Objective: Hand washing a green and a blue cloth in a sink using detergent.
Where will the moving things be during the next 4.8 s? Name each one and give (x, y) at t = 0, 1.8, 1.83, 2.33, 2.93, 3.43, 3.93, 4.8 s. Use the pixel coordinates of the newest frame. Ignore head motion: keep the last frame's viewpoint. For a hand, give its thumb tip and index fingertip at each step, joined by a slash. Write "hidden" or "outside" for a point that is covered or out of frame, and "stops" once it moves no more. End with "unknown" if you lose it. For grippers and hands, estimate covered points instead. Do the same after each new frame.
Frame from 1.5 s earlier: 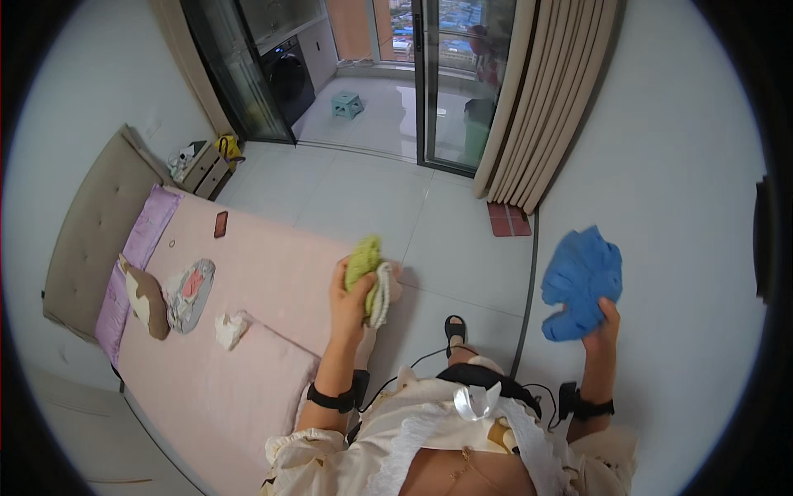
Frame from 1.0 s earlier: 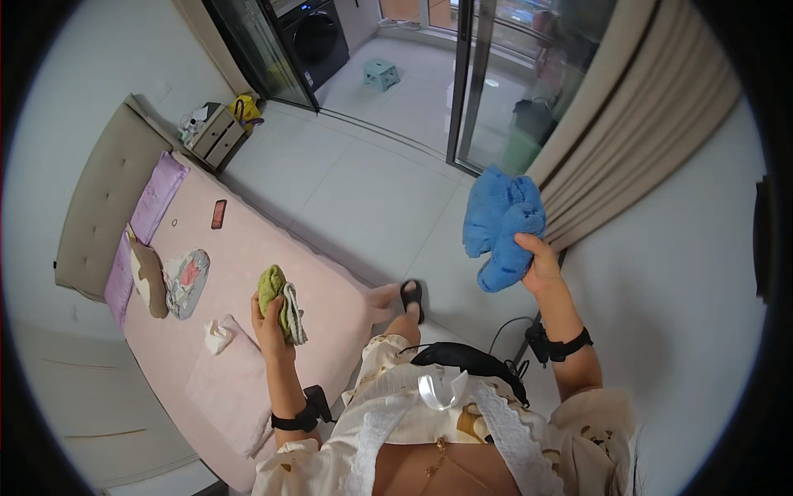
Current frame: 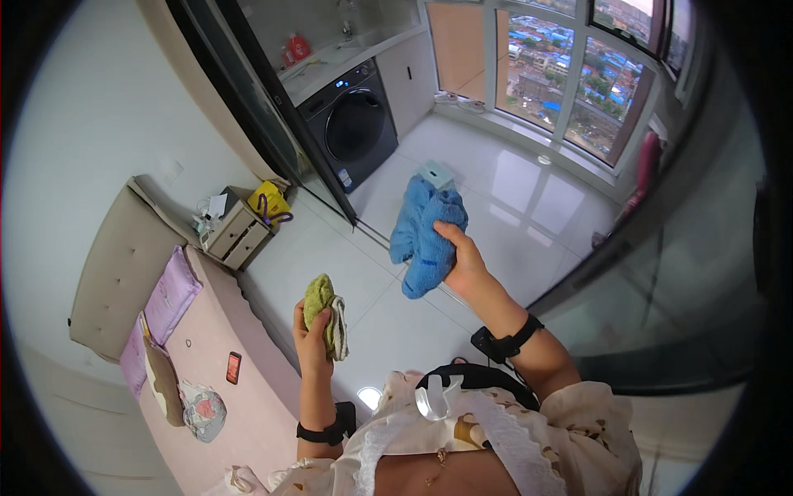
green cloth with white edge: (326, 314) (355, 72) (355, 70) (344, 63) (356, 53) (372, 50) (376, 68) (389, 90)
blue cloth: (428, 232) (402, 61) (399, 58) (376, 37) (346, 56) stops
left hand: (327, 308)/(317, 295) (354, 65)/(352, 65) (353, 64)/(351, 64) (344, 57)/(342, 58) (355, 46)/(350, 49) (368, 48)/(356, 49) (357, 50)/(356, 56) (323, 47)/(318, 48)
right hand: (439, 222)/(425, 209) (402, 49)/(399, 55) (398, 47)/(396, 52) (373, 28)/(375, 33) (353, 37)/(354, 44) (379, 49)/(378, 52) (385, 65)/(382, 65) (390, 80)/(391, 83)

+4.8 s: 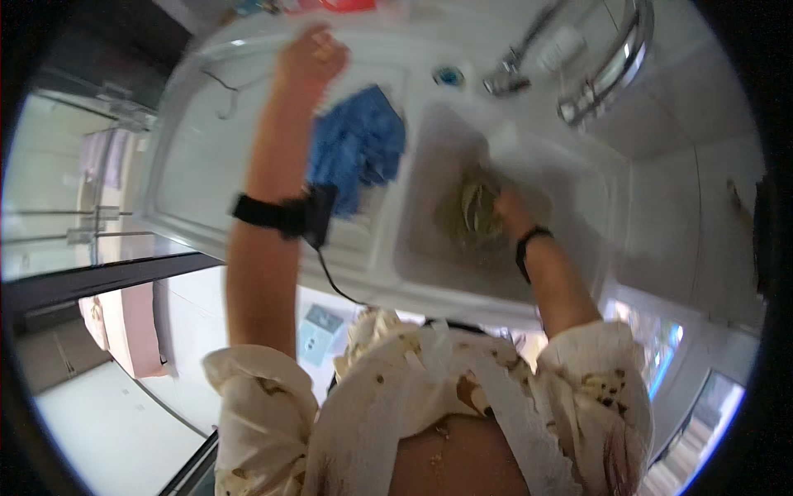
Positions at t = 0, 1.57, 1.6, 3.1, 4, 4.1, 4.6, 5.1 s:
green cloth with white edge: (476, 208) (490, 221) stops
small clear bottle of pink detergent: hidden (314, 3) outside (523, 264) (535, 255) (532, 254) (525, 242) (525, 229)
small white bottle cap: hidden outside outside (534, 254) hidden hidden hidden (460, 167)
left hand: (351, 62)/(351, 46) outside outside (513, 233)/(523, 213) (533, 229)/(515, 212) (522, 225)/(504, 210) (526, 180)/(491, 172) (485, 170)/(452, 166)
right hand: (494, 207)/(497, 205) (505, 268)/(509, 243) (506, 266)/(509, 241) (510, 285)/(532, 246) (523, 271)/(550, 243) (522, 270)/(549, 242) (518, 261)/(543, 234) (522, 249)/(544, 221)

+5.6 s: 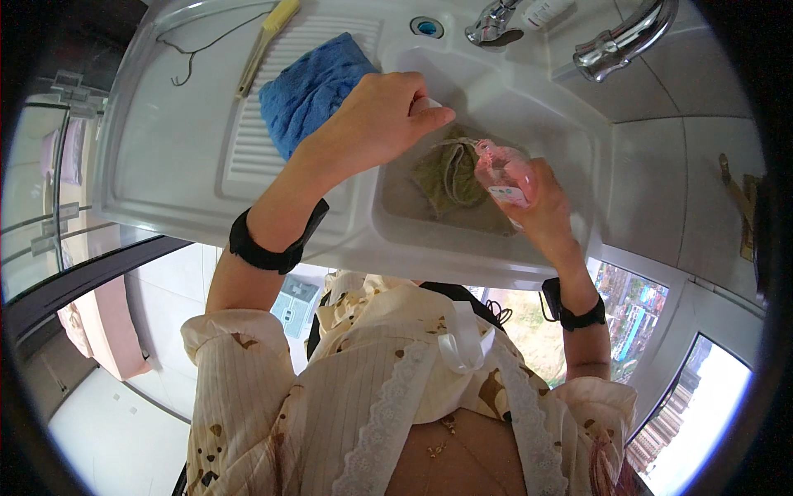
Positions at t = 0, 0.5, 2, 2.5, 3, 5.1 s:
small clear bottle of pink detergent: (506, 175) (511, 175) (466, 141) (455, 130) (369, 25) outside
small white bottle cap: (424, 107) (431, 108) (474, 92) hidden hidden hidden
left hand: (449, 112)/(413, 110) (450, 117)/(424, 107) (445, 103)/(454, 77) (464, 116)/(459, 78) outside unknown
right hand: (505, 195)/(528, 163) (509, 191)/(534, 161) (437, 164)/(471, 122) (424, 153)/(455, 107) (446, 131)/(474, 82) unknown

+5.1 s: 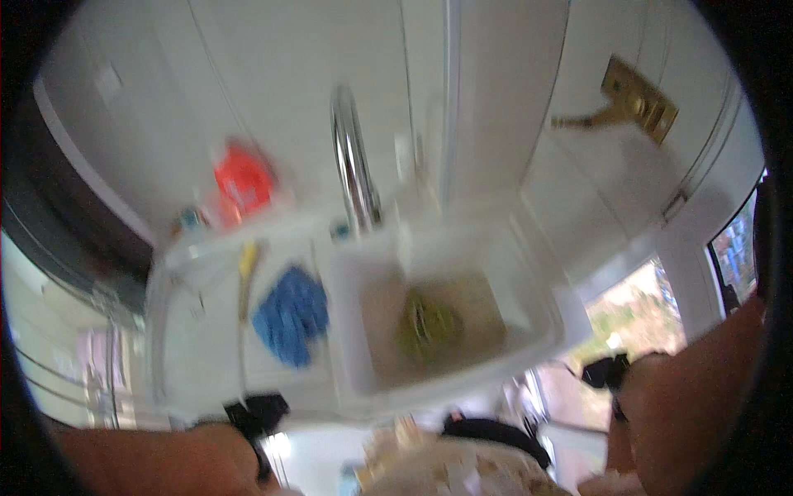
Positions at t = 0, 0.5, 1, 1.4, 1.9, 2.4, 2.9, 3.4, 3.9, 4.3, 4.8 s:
green cloth with white edge: (430, 325) (429, 329) (407, 352) (402, 352) (389, 340) (391, 332) (395, 330) (399, 328) (407, 324) (414, 321) (367, 334)

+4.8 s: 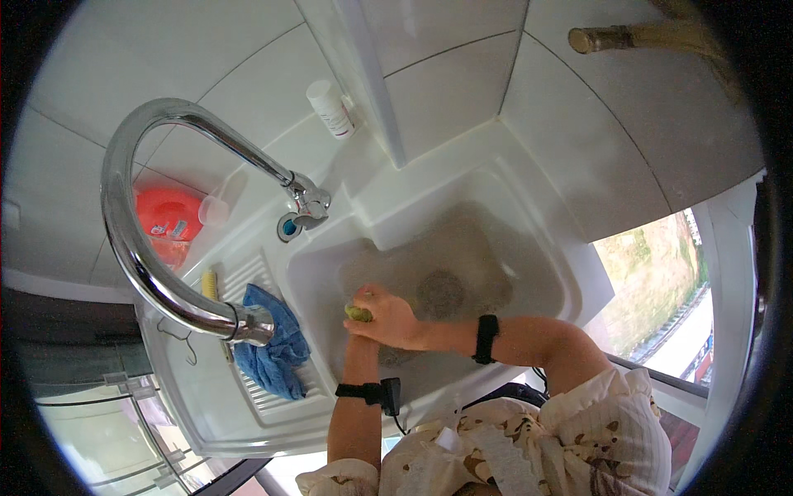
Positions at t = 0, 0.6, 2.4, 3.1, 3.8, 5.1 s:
green cloth with white edge: (361, 314) (409, 269) (417, 430) (416, 268) (361, 273) hidden
left hand: (366, 295)/(376, 287) (371, 278)/(377, 278) (297, 400)/(317, 386) (376, 293)/(364, 291) (360, 271)/(375, 272) (383, 291)/(379, 288)
right hand: (347, 323)/(355, 311) (429, 236)/(439, 221) (520, 487)/(529, 432) (443, 236)/(450, 224) (343, 306)/(349, 298) (348, 293)/(350, 281)

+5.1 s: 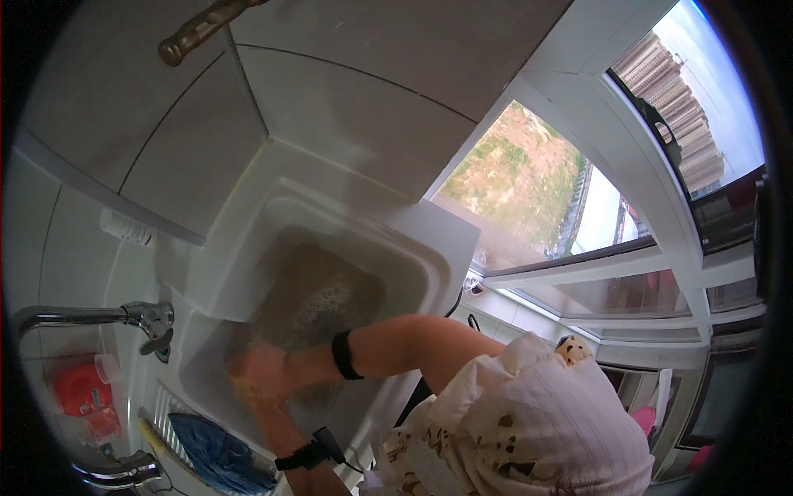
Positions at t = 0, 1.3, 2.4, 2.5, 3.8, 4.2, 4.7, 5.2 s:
green cloth with white edge: hidden hidden hidden hidden hidden (290, 330) (262, 363) (271, 348)
left hand: (266, 360)/(266, 357) (259, 362)/(261, 355) (243, 361)/(255, 349) (244, 359)/(255, 347) (244, 361)/(257, 346) (257, 363)/(265, 368) (245, 369)/(254, 356) (241, 352)/(247, 341)
right hand: (245, 377)/(240, 366) (241, 367)/(238, 359) (257, 403)/(244, 391) (258, 401)/(246, 390) (249, 385)/(246, 375) (290, 290)/(289, 268) (254, 410)/(245, 400) (250, 321)/(243, 307)

